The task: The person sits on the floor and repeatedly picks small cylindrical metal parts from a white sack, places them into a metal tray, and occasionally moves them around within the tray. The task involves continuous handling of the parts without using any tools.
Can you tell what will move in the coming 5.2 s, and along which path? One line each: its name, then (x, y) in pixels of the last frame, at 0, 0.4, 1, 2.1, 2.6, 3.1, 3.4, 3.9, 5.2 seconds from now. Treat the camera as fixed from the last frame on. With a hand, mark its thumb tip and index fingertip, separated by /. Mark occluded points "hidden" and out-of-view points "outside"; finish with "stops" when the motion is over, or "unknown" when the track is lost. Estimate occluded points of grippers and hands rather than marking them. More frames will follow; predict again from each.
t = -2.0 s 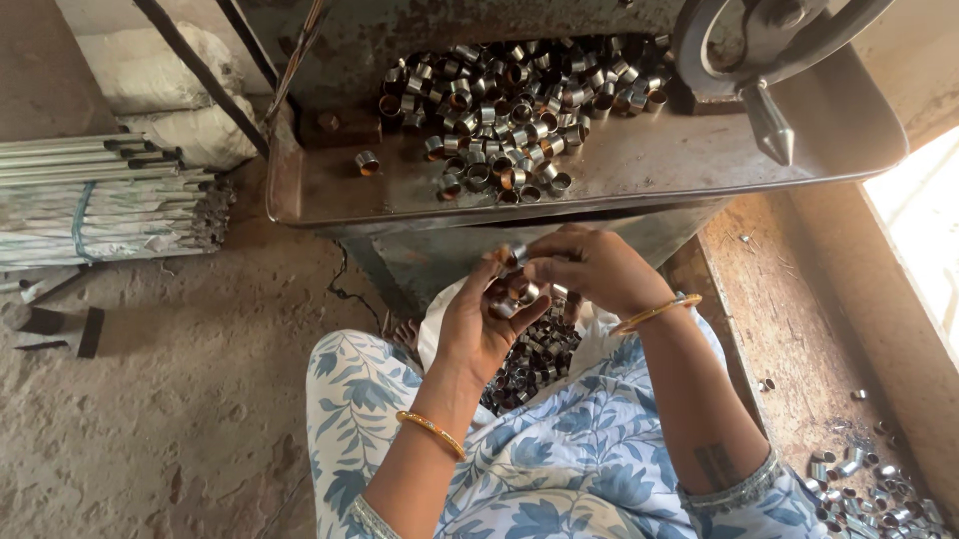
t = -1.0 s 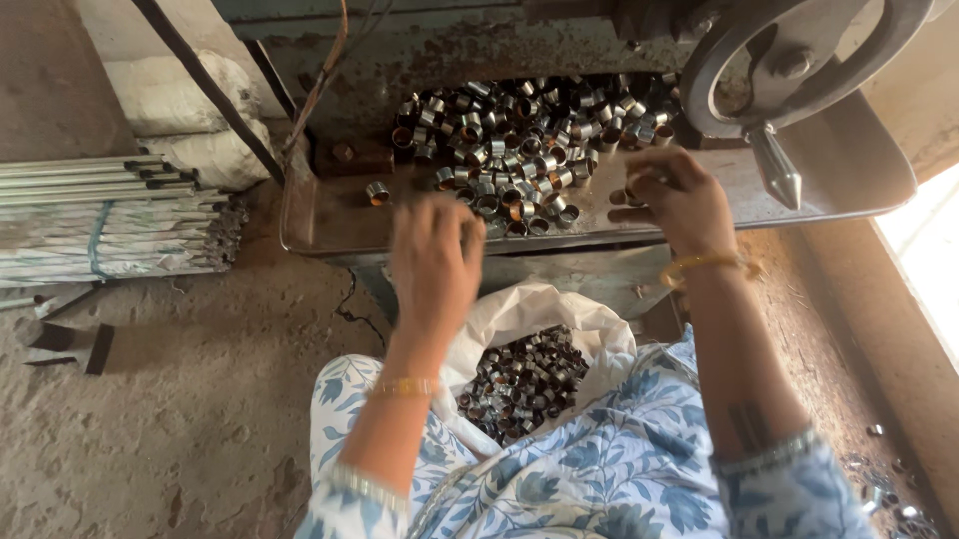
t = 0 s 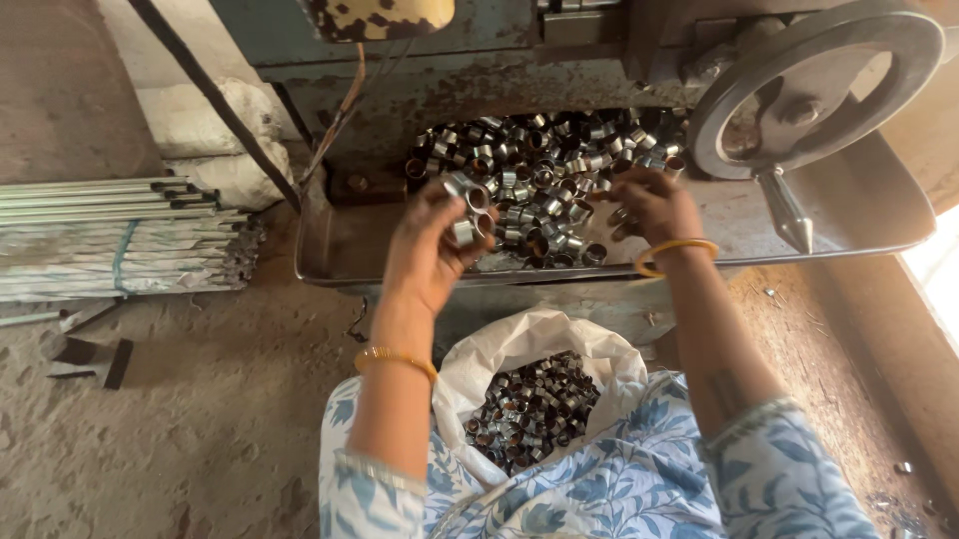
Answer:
handful of shiny metal rings: (469, 211) (528, 347) hidden hidden hidden hidden hidden hidden hidden
handful of shiny metal rings: hidden hidden hidden (502, 204) (511, 271) (517, 343) (556, 341) (535, 400) hidden
handful of shiny metal rings: hidden hidden hidden (603, 210) (600, 209) (659, 204) (602, 338) (620, 359) (585, 375)
left hand: (465, 207)/(461, 190) (497, 319)/(530, 325) (539, 331)/(536, 325) (502, 203)/(503, 179) (489, 253)/(512, 233) (514, 327)/(512, 308) (590, 353)/(587, 317) (554, 396)/(555, 391) (490, 191)/(488, 182)
right hand: (622, 191)/(616, 184) (565, 300)/(552, 297) (645, 286)/(636, 275) (589, 228)/(604, 201) (589, 232)/(596, 195) (673, 185)/(659, 184) (616, 317)/(609, 312) (643, 340)/(622, 323) (611, 347)/(579, 352)

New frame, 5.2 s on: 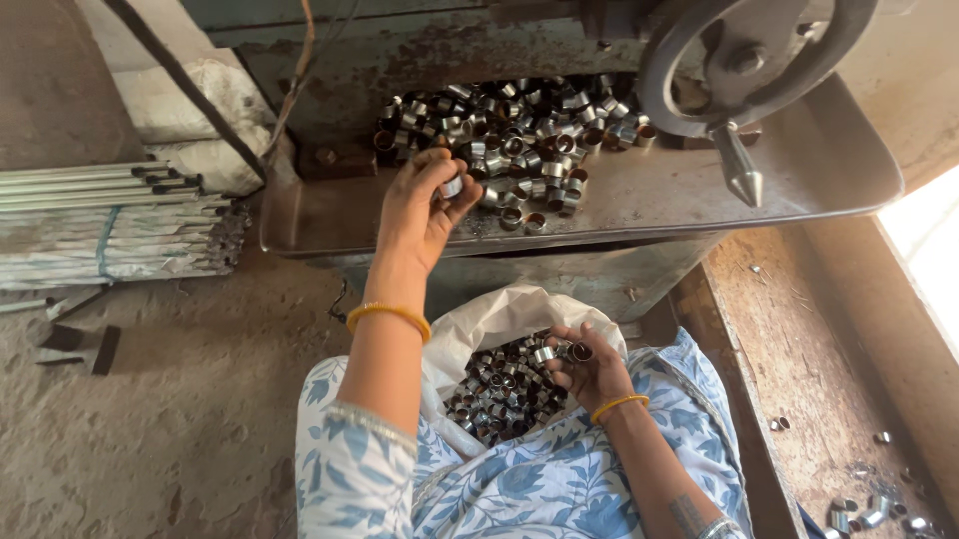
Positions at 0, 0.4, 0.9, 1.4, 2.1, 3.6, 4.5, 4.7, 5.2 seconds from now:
handful of shiny metal rings: (562, 353) (561, 352) (530, 378) hidden hidden hidden hidden hidden hidden
handful of shiny metal rings: (450, 184) (484, 373) (506, 374) hidden hidden hidden hidden hidden hidden
handful of shiny metal rings: hidden (508, 203) (508, 203) (508, 203) (522, 197) (526, 347) hidden hidden hidden
handful of shiny metal rings: hidden hidden hidden hidden hidden (591, 196) (613, 160) (597, 173) (561, 202)
left hand: (450, 164)/(449, 156) (467, 313)/(499, 325) (518, 372)/(528, 359) (504, 375)/(504, 357) (568, 236)/(538, 187) (517, 370)/(525, 320) (653, 213)/(650, 167) (612, 217)/(604, 206) (559, 218)/(577, 201)
right hand: (587, 325)/(557, 331) (577, 334)/(554, 327) (536, 370)/(516, 358) (601, 339)/(593, 335) (587, 348)/(584, 347) (593, 344)/(585, 341) (576, 341)/(569, 343) (574, 339)/(567, 343) (569, 345)/(562, 347)

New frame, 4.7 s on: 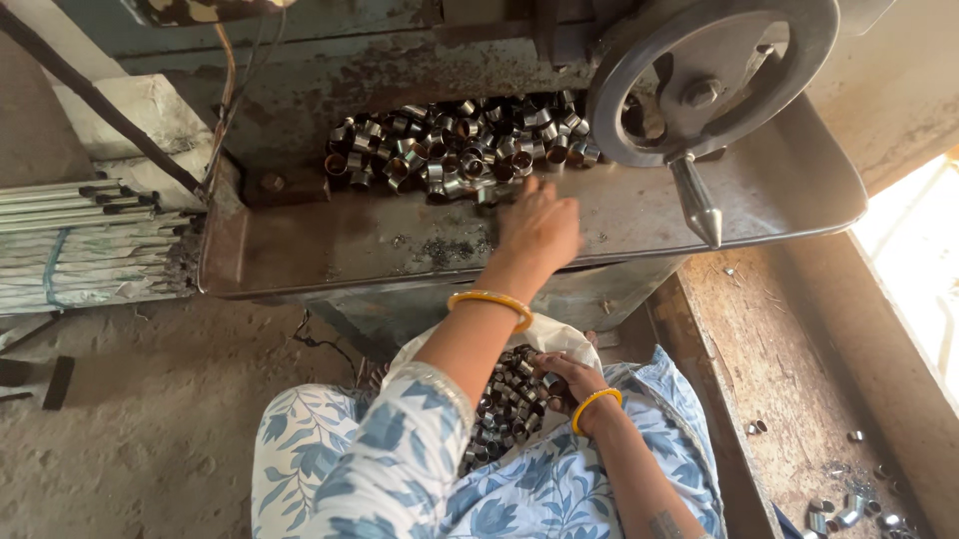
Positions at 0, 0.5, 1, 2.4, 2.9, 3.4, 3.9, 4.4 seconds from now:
handful of shiny metal rings: (558, 191) (522, 222) (451, 225) (527, 396) (529, 390) (524, 384) hidden hidden
handful of shiny metal rings: hidden hidden hidden (457, 232) (457, 232) (458, 209) (469, 209) (534, 241)
left hand: (575, 239)/(567, 226) (521, 241)/(538, 222) (414, 236)/(420, 197) (523, 410)/(524, 384) (513, 376)/(512, 368) (496, 238)/(486, 203) (488, 233)/(484, 213) (545, 274)/(540, 240)
right hand: (545, 359)/(538, 362) (540, 365)/(534, 367) (545, 361)/(537, 361) (540, 365)/(509, 381) (537, 366)/(518, 360) (576, 333)/(519, 350) (535, 368)/(533, 354) (585, 294)/(580, 249)

